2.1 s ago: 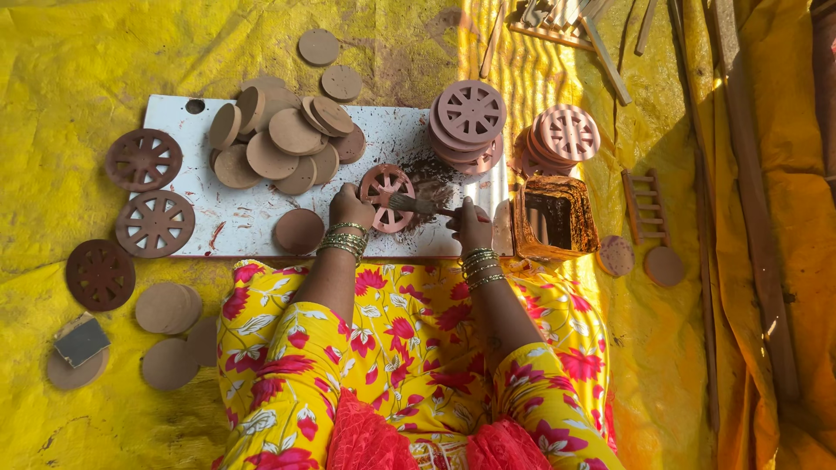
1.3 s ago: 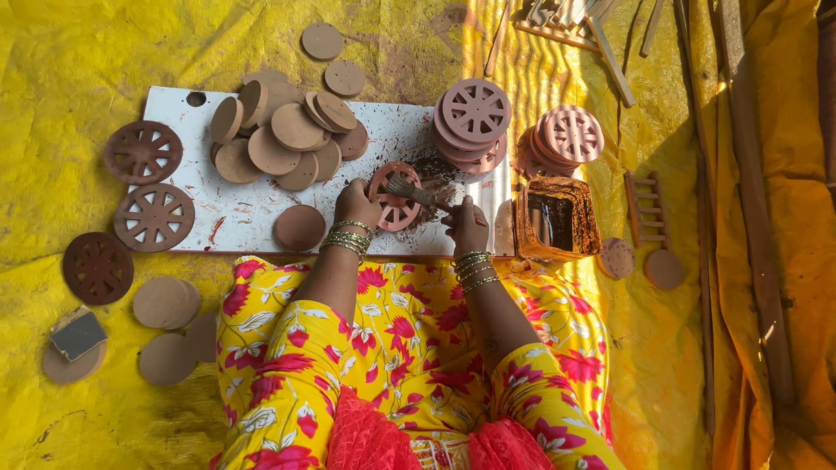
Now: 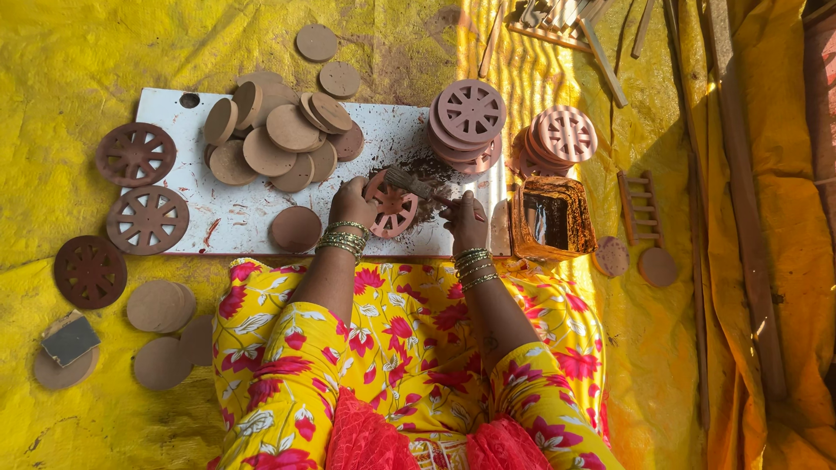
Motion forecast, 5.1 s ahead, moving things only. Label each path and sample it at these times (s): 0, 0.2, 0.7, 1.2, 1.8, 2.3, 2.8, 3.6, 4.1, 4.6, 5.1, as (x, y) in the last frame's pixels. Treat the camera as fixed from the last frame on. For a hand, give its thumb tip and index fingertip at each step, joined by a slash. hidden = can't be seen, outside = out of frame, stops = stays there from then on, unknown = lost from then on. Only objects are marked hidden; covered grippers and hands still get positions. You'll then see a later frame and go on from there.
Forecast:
reddish-brown spoked toy wheel: (391, 204) (386, 205) (380, 210) (382, 204) (383, 207) (379, 196) (376, 195) (374, 187) stops
paintbrush with red handle: (426, 191) (435, 204) (434, 216) (424, 198) (423, 197) (425, 198) (417, 196) (398, 199) (389, 204) stops
left hand: (373, 197)/(368, 187) (371, 199)/(364, 187) (367, 191)/(355, 194) (366, 198)/(355, 187) (370, 198)/(364, 194) (360, 189)/(355, 181) (358, 189)/(354, 185) (366, 183)/(348, 173) (364, 181)/(355, 175) (359, 180)/(351, 174) (349, 178)/(347, 176)
right hand: (471, 183)/(455, 195) (479, 187)/(462, 204) (472, 201)/(461, 213) (437, 199)/(437, 212) (448, 199)/(438, 199) (447, 198)/(435, 197) (436, 197)/(429, 199) (426, 213)/(423, 213) (412, 221)/(409, 222) (401, 228)/(400, 223) (400, 226)/(398, 218)

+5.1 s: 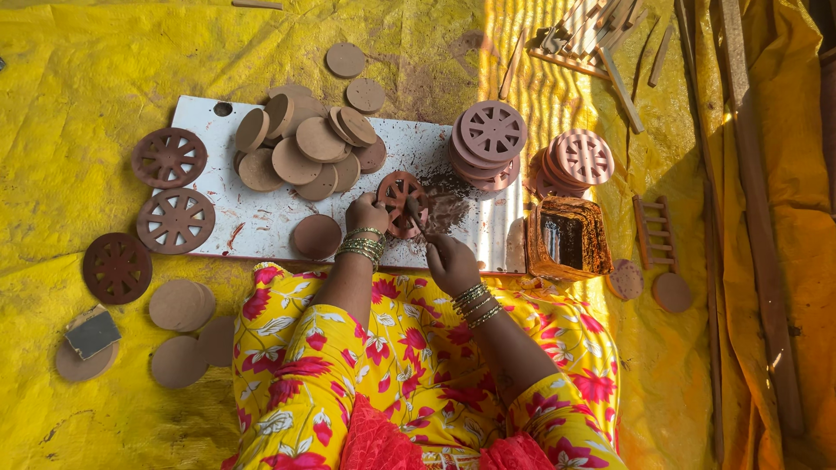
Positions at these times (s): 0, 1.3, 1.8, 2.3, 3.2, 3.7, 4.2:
reddish-brown spoked toy wheel: (401, 205) (398, 211) (383, 200) (388, 206) stops
paintbrush with red handle: (422, 223) (430, 207) (412, 242) (420, 215) (422, 223) stops
left hand: (383, 197)/(380, 195) (376, 206)/(375, 203) (367, 205)/(364, 203) (386, 222)/(366, 204) (374, 206)/(362, 205) stops
right hand: (432, 247)/(430, 238) (438, 239)/(436, 222) (426, 268)/(423, 256) (430, 243)/(429, 227) (433, 256)/(433, 239) stops

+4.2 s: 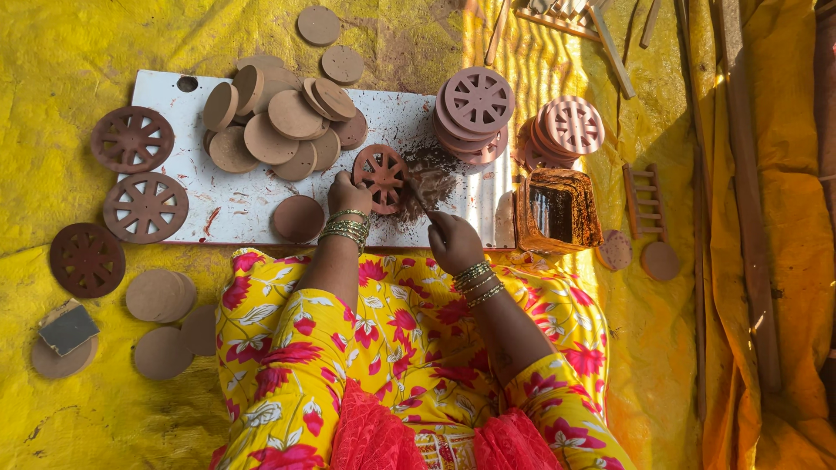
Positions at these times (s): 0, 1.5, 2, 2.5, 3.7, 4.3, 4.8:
reddish-brown spoked toy wheel: (380, 179) (386, 185) (386, 203) (385, 205) (399, 195) (388, 188) (384, 191)
paintbrush with red handle: (419, 197) (402, 201) (396, 208) (393, 205) (419, 193) (386, 217) (379, 219)
left hand: (362, 179)/(352, 175) (363, 179)/(365, 172) (361, 187)/(363, 176) (362, 187)/(363, 185) (393, 207)/(365, 179) (365, 173)/(369, 186) (351, 170)/(364, 195)
right hand: (431, 227)/(429, 213) (425, 212)/(417, 205) (408, 223)/(406, 214) (407, 224)/(405, 213) (426, 202)/(424, 192) (396, 240)/(397, 226) (380, 250)/(378, 228)

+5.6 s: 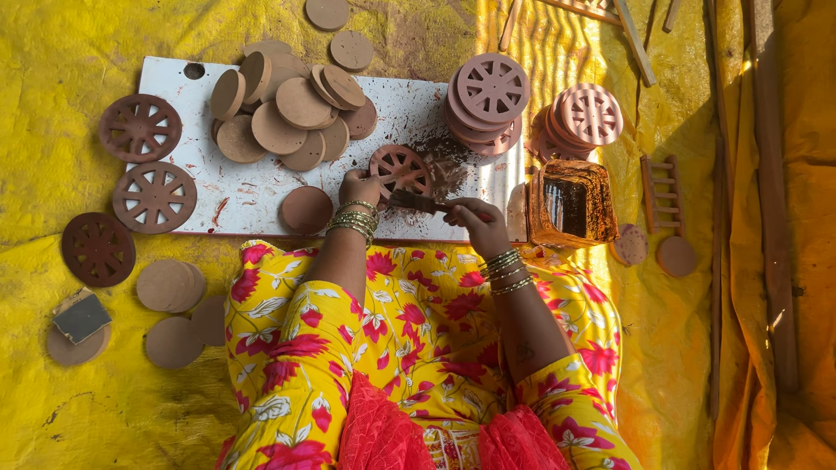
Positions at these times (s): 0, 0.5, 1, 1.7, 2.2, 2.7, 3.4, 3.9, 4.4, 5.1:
reddish-brown spoked toy wheel: (400, 176) (399, 165) (409, 163) (409, 163) (409, 166) (398, 170) (377, 168) (366, 142) (371, 144) (407, 165)
paintbrush with red handle: (428, 205) (463, 183) (471, 174) (485, 188) (459, 175) (461, 185) (457, 188) (454, 172) (437, 176) (482, 183)
left hand: (376, 176)/(373, 175) (388, 174)/(377, 149) (392, 159)/(390, 149) (391, 159)/(388, 150) (402, 165)/(397, 155) (382, 161)/(377, 152) (362, 162)/(352, 160) (355, 153)/(345, 140) (358, 153)/(350, 143) (387, 169)/(385, 157)
right hand: (457, 206)/(447, 202) (489, 182)/(483, 183) (511, 177)/(496, 177) (505, 190)/(498, 187) (498, 174)/(489, 179) (490, 175)/(481, 181) (457, 197)/(459, 197) (454, 180)/(454, 168) (451, 183)/(443, 177) (517, 208)/(507, 197)

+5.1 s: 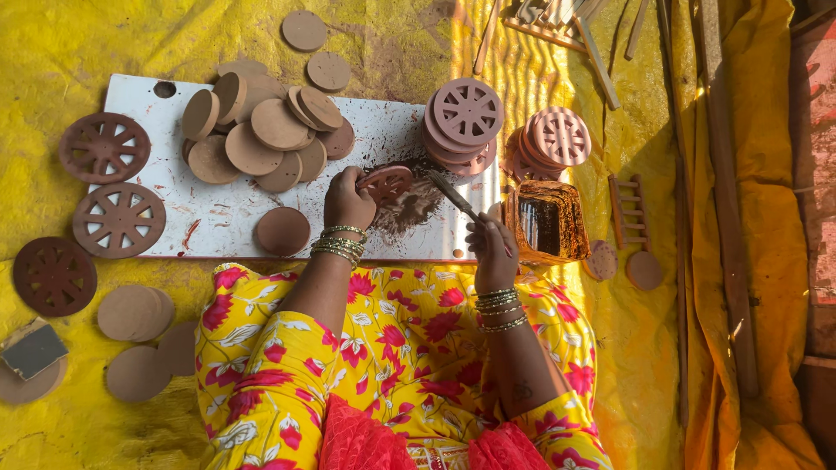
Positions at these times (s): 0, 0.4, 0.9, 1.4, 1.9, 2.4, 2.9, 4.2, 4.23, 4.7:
paintbrush with red handle: (458, 201) (426, 205) (436, 209) (422, 213) (436, 203) (420, 206) (433, 207) (434, 203) (439, 205) (422, 209)
left hand: (364, 188)/(361, 176) (377, 198)/(380, 180) (377, 198)/(374, 184) (378, 201)/(375, 192) (377, 201)/(372, 194) (375, 199)/(369, 192) (373, 198)/(369, 189) (375, 199)/(370, 192) stops
right hand: (492, 226)/(483, 215) (452, 233)/(444, 221) (457, 225)/(449, 217) (451, 229)/(441, 221) (459, 225)/(450, 216) (451, 224)/(443, 217) (456, 223)/(447, 216) (462, 219)/(453, 214) (462, 219)/(452, 214) (455, 227)/(445, 220)

